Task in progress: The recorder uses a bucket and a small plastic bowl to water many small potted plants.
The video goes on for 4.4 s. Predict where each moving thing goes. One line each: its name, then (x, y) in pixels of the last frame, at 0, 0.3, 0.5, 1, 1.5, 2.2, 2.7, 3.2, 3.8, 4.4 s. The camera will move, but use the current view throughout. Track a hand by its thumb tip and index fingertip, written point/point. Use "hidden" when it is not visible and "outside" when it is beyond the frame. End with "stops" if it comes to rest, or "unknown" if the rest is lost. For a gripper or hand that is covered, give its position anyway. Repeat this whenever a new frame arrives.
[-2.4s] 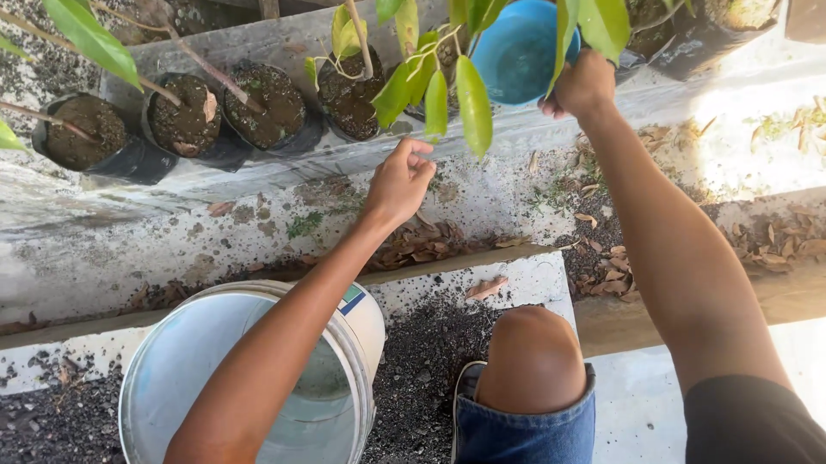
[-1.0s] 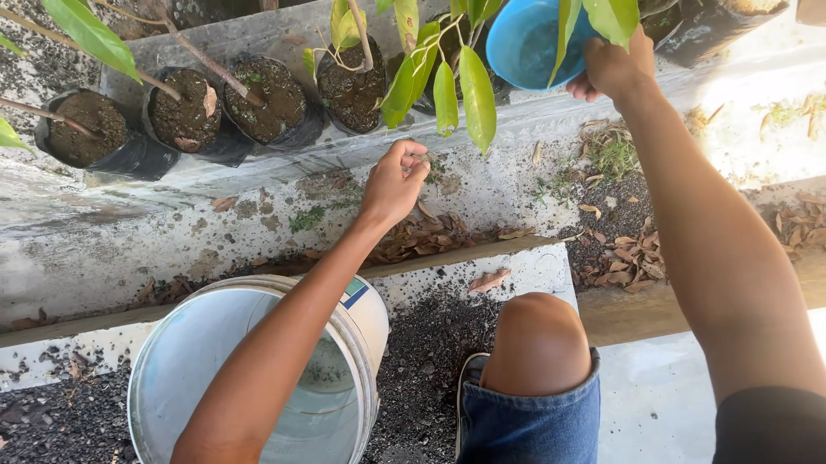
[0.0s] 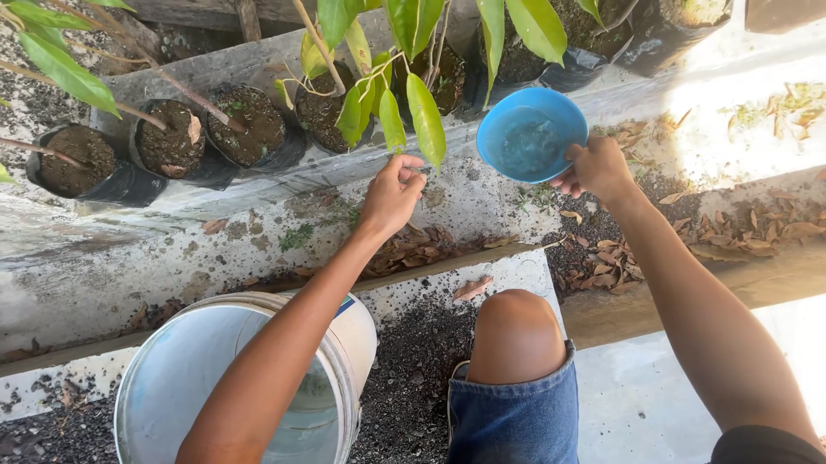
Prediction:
small blue plastic bowl: (532, 135) (483, 152) (432, 175) (429, 175) (495, 137) (481, 53) (463, 41) (484, 61) (394, 182) (254, 295)
left hand: (421, 177)/(419, 165) (377, 189)/(376, 176) (321, 208)/(319, 193) (277, 241)/(274, 225) (367, 198)/(364, 185) (393, 190)/(390, 177) (393, 190)/(390, 176) (391, 191)/(389, 178) (286, 238)/(281, 220) (148, 342)/(134, 324)
right hand: (572, 152)/(564, 158) (529, 164)/(519, 169) (481, 179)/(472, 184) (471, 179)/(465, 184) (534, 153)/(527, 157) (526, 55)/(516, 67) (502, 32)/(497, 50) (528, 67)/(525, 71) (436, 178)/(430, 177) (291, 285)/(288, 268)

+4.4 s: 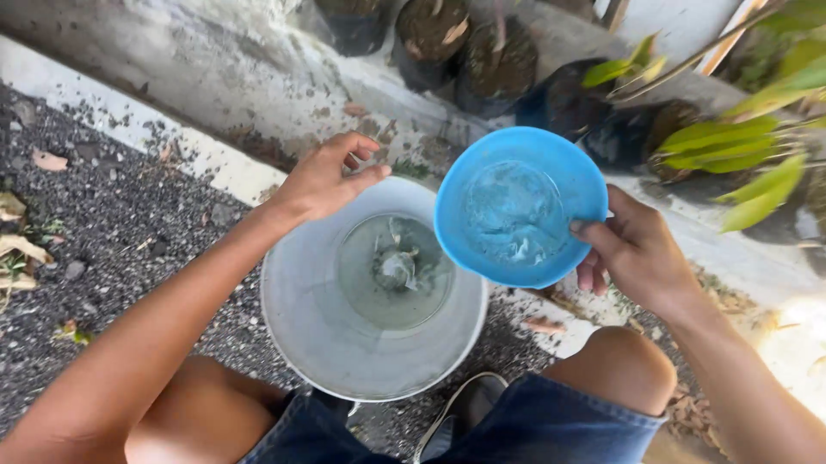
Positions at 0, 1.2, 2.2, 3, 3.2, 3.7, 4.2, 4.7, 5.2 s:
white plastic bucket: (374, 289) (467, 328) outside outside outside (744, 343) (749, 348) (735, 339) (758, 348)
small blue plastic bowl: (520, 208) (460, 367) outside outside outside outside outside outside outside
left hand: (383, 173)/(371, 149) (383, 337)/(344, 308) unknown
right hand: (577, 226)/(567, 209) (501, 415)/(527, 389) outside outside outside outside outside outside outside

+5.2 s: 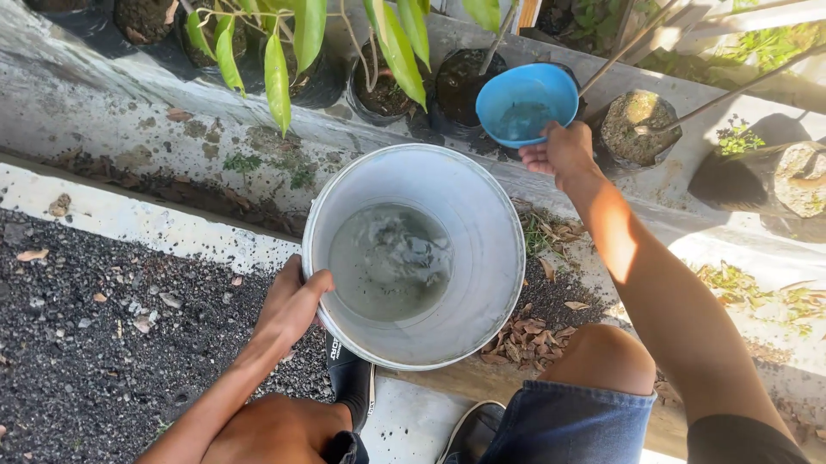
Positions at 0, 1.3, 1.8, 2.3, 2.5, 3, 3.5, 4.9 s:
white plastic bucket: (413, 256) (458, 250) (469, 255) (501, 265) (539, 267) (596, 289) (553, 290) (520, 263)
small blue plastic bowl: (527, 106) (630, 97) (627, 84) (695, 187) (711, 235) (643, 280) (566, 273) (491, 250)
left hand: (328, 279)/(318, 278) (391, 254)/(374, 250) (402, 258)/(386, 250) (443, 263)/(422, 256) (484, 263)/(465, 253) (549, 282)/(536, 273) (510, 277)/(499, 269) (488, 224)/(469, 202)
right hand: (551, 122)/(539, 134) (648, 116)/(664, 115) (650, 109)/(702, 70) (731, 228)/(727, 212) (746, 279)/(736, 265) (676, 307)/(687, 285) (587, 282)/(596, 261) (520, 261)/(514, 249)

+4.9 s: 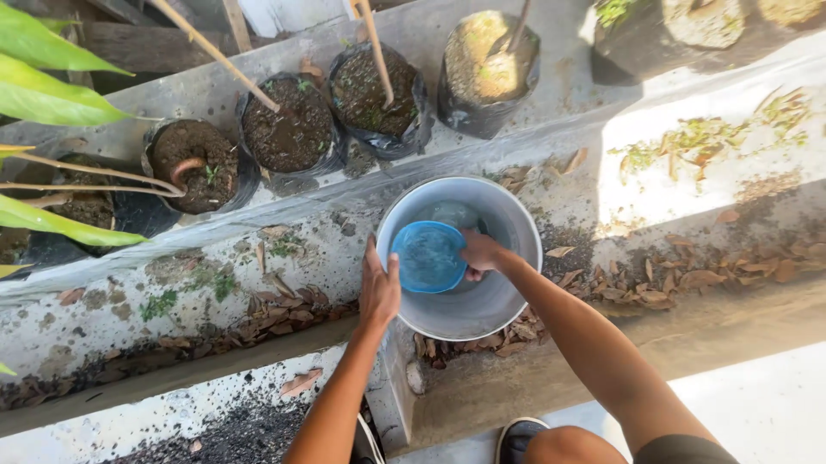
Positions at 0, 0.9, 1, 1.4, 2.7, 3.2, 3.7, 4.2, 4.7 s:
white plastic bucket: (460, 259) (461, 264) (461, 264) (461, 264) (461, 264) (461, 264) (461, 264) (454, 253) (528, 249)
small blue plastic bowl: (429, 256) (590, 45) (579, 37) (572, 34) (574, 49) (583, 103) (500, 225) (500, 251) (561, 253)
left hand: (394, 246)/(366, 230) (474, 182)/(442, 132) (472, 176)/(444, 128) (469, 186)/(447, 146) (451, 206)/(441, 178) (441, 206)/(431, 180) (408, 231)/(397, 206) (401, 296)/(389, 291) (495, 281)/(461, 274)
right hand: (463, 252)/(451, 240) (632, 75)/(613, 74) (624, 63)/(603, 62) (616, 58)/(600, 65) (622, 63)/(605, 78) (634, 128)/(615, 125) (545, 245)/(533, 238) (541, 271)/(532, 257) (599, 275)/(590, 267)

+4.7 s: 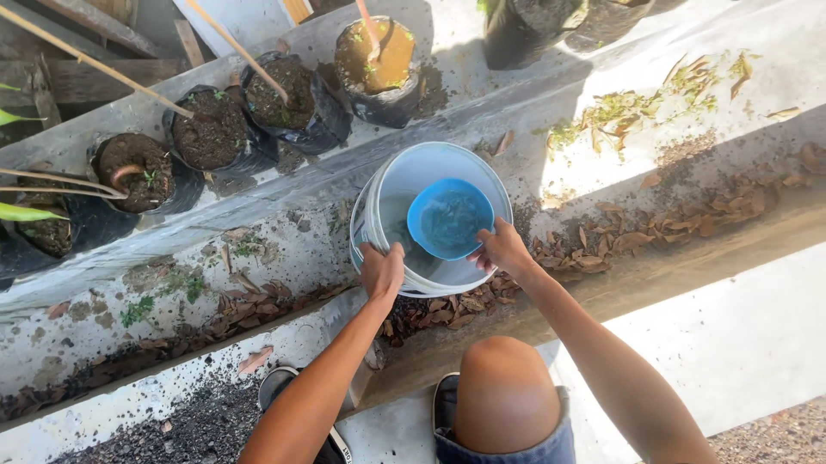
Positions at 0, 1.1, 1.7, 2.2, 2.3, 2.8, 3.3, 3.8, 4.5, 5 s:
white plastic bucket: (431, 220) (554, 171) (528, 184) (562, 163) (573, 153) (658, 134) (729, 129) (709, 114) (641, 145) (638, 141)
small blue plastic bowl: (450, 219) (639, 34) outside (663, 43) (641, 77) (627, 115) (626, 123) (657, 137) (721, 31) outside
left hand: (396, 249)/(372, 247) (510, 186)/(484, 184) (489, 192)/(461, 190) (521, 167)/(482, 166) (535, 158)/(493, 157) (623, 133)/(577, 134) (696, 118)/(661, 121) (689, 132)/(658, 141) (620, 173)/(598, 181) (621, 166)/(597, 177)
right hand: (482, 234)/(478, 229) (666, 67)/(661, 70) outside (717, 57)/(738, 38) (699, 101)/(708, 68) (664, 129)/(658, 92) (649, 127)/(628, 105) (687, 117)/(669, 110) (779, 24)/(755, 23) outside

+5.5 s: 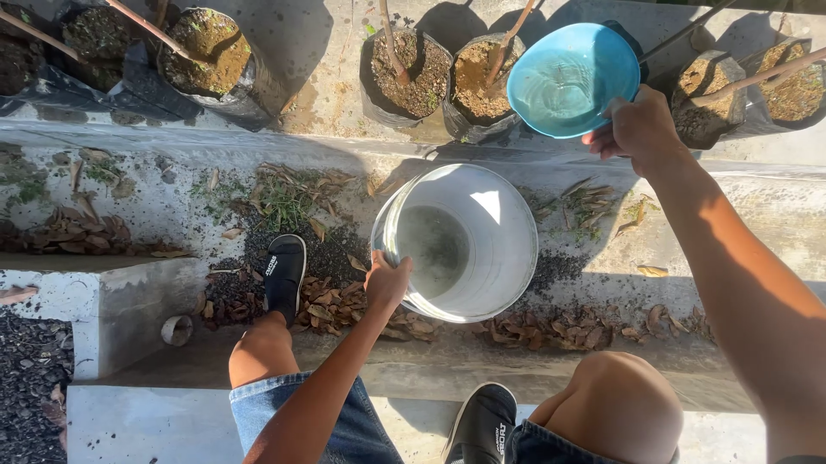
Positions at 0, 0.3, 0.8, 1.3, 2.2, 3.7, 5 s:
white plastic bucket: (456, 244) (458, 241) (457, 243) (460, 244) (480, 241) (492, 235) (516, 245)
small blue plastic bowl: (573, 80) (580, 73) (578, 77) (581, 48) (693, 96) (452, 242) (797, 151)
left hand: (408, 262)/(394, 264) (412, 262)/(396, 263) (414, 262)/(398, 264) (416, 261)/(398, 263) (441, 259)/(423, 260) (465, 256)/(436, 252) (497, 252)/(458, 244)
right hand: (612, 106)/(601, 103) (620, 97)/(613, 95) (622, 94)/(614, 99) (623, 56)/(619, 66) (732, 118)/(718, 119) (471, 242)/(468, 223) (819, 194)/(807, 187)

